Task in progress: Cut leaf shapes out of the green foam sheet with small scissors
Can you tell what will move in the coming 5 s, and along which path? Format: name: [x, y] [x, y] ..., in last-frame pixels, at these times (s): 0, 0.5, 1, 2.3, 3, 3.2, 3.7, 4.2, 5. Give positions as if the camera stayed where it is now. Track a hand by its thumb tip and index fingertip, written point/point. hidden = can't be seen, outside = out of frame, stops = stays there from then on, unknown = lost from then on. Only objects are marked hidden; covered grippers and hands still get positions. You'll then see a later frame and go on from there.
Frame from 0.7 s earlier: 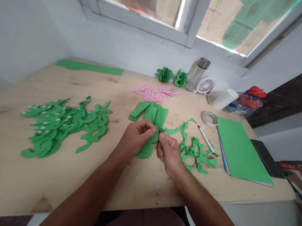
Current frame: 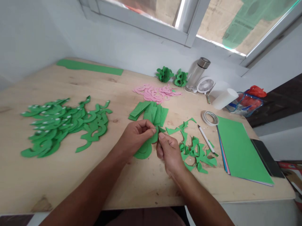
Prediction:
green foam leaf cutout: [146, 146] [146, 146] [150, 133] [150, 114] [152, 121] stops
small dark scissors: [159, 135] [159, 134] [163, 137] [163, 142] stops
left hand: [160, 131]/[154, 134] [159, 131]/[154, 134] [155, 120]/[148, 123] [156, 121]/[150, 121] [157, 124]/[155, 121] stops
right hand: [159, 131]/[159, 149] [160, 131]/[157, 146] [151, 137]/[155, 139] [166, 130]/[156, 137] stops

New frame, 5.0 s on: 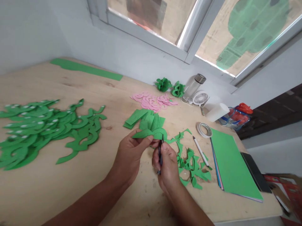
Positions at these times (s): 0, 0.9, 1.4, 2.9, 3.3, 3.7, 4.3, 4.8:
left hand: [158, 137]/[153, 134] [157, 137]/[153, 135] [157, 137]/[153, 136] [161, 139]/[156, 141] [161, 139]/[156, 141] [159, 139]/[155, 141] [158, 139]/[154, 142] [158, 141]/[153, 143]
right hand: [163, 142]/[153, 151] [163, 142]/[152, 150] [163, 142]/[153, 151] [161, 143]/[151, 153] [162, 143]/[150, 152] [161, 143]/[150, 154] [161, 144]/[150, 155] [160, 144]/[150, 156]

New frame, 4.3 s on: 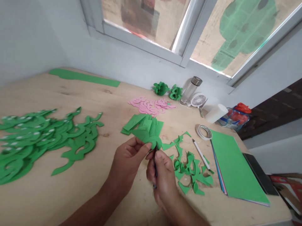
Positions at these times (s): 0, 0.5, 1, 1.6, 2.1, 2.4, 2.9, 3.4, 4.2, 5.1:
left hand: [155, 144]/[151, 148] [155, 146]/[150, 149] [152, 144]/[143, 149] [152, 143]/[144, 149] [152, 143]/[143, 149] [152, 142]/[143, 149] [151, 142]/[142, 151] [151, 141]/[145, 147] [153, 145]/[144, 152] [151, 145]/[140, 151]
right hand: [158, 150]/[148, 161] [158, 150]/[148, 163] [157, 151]/[146, 164] [157, 149]/[146, 164] [157, 149]/[146, 165] [157, 149]/[146, 165] [157, 149]/[146, 166] stops

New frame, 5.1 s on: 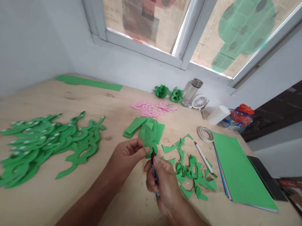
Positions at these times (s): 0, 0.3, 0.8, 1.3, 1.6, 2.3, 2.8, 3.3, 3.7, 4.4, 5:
green foam leaf cutout: [150, 141] [151, 141] [150, 142] [150, 142] [150, 143] [149, 143] [151, 143] [151, 144] [152, 143] [154, 144] [155, 147]

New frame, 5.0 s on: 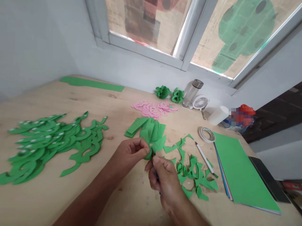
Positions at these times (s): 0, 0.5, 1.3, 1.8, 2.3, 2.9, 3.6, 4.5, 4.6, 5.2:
green foam leaf cutout: [156, 146] [157, 145] [157, 147] [158, 146] [160, 143] [166, 147] [164, 153] [156, 138] stops
small dark scissors: [156, 173] [157, 173] [156, 173] [157, 172] [160, 167] [179, 148] [178, 145] [180, 152] [176, 153] [160, 160]
left hand: [151, 150]/[146, 155] [153, 148]/[147, 154] [153, 149]/[147, 155] [154, 151]/[148, 158] [157, 150]/[151, 152] [164, 154]/[158, 153] [161, 150]/[160, 148] [157, 144]/[150, 144] [155, 142]/[148, 143] [158, 144]/[153, 146]
right hand: [153, 153]/[146, 171] [154, 152]/[147, 171] [154, 153]/[147, 171] [154, 152]/[148, 170] [160, 152]/[150, 165] [171, 143]/[172, 147] [168, 145]/[171, 151] [181, 140]/[173, 144] [179, 143]/[169, 148] [161, 149]/[153, 160]

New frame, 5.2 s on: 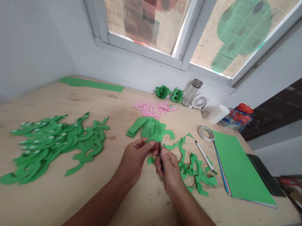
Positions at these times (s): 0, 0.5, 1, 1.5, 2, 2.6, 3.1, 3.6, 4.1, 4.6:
green foam leaf cutout: [159, 136] [159, 140] [160, 141] stops
left hand: [159, 143]/[155, 145] [160, 145]/[156, 150] [160, 145]/[156, 152] [161, 145]/[156, 153] [161, 145]/[155, 154] [161, 145]/[156, 153] [161, 145]/[156, 154] [161, 146]/[156, 154] [160, 146]/[156, 153] [157, 142]/[153, 144]

